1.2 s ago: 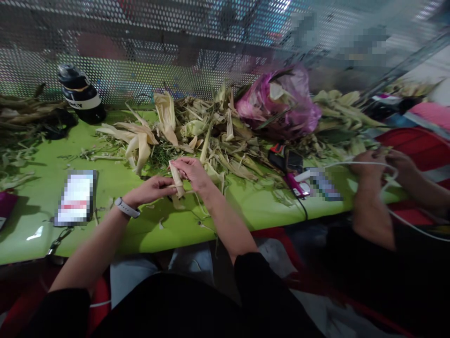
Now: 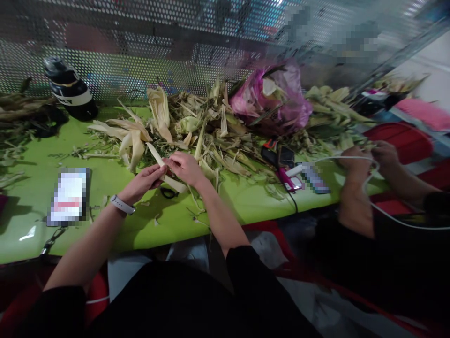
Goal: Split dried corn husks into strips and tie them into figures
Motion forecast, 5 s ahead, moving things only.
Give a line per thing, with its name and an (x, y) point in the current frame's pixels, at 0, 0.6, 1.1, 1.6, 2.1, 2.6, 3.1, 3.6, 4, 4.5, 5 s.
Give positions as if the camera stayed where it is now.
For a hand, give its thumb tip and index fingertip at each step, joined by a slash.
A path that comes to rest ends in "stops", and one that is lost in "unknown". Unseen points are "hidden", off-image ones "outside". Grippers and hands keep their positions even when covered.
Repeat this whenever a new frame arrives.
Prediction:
pale dried corn husk strip: (165, 170) (164, 168) (166, 166) (167, 174) (158, 161) (153, 156) (150, 160) (153, 158) (153, 159) (161, 167) (163, 170)
left hand: (167, 169)/(169, 175) (166, 166)/(162, 175) (171, 175)/(168, 176) (175, 183)/(165, 191) (164, 167)/(160, 169) (154, 159)/(156, 162) (157, 159)/(161, 158) (153, 158)/(155, 160) (156, 162)/(153, 162) (166, 171)/(167, 173) (169, 173)/(167, 179)
right hand: (163, 160)/(172, 170) (171, 150)/(176, 158) (168, 153)/(171, 162) (158, 165)/(160, 169) (163, 159)/(171, 169) (164, 163)/(168, 169) (155, 183)/(160, 187) (163, 163)/(164, 161) (161, 168)/(165, 174) (164, 159)/(162, 162) (172, 151)/(174, 144)

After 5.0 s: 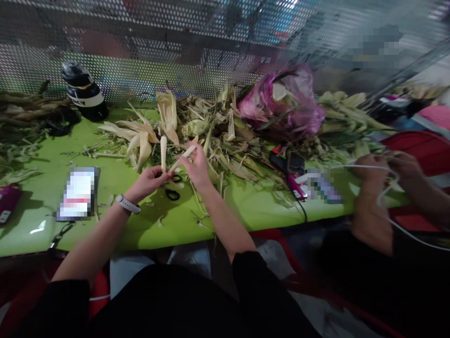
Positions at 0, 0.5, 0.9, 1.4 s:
left hand: (176, 175)/(173, 180) (177, 177)/(175, 181) (180, 185)/(177, 191) (174, 173)/(175, 180)
right hand: (179, 153)/(181, 146) (165, 162)/(162, 167) (167, 162)/(164, 167) (170, 159)/(181, 173)

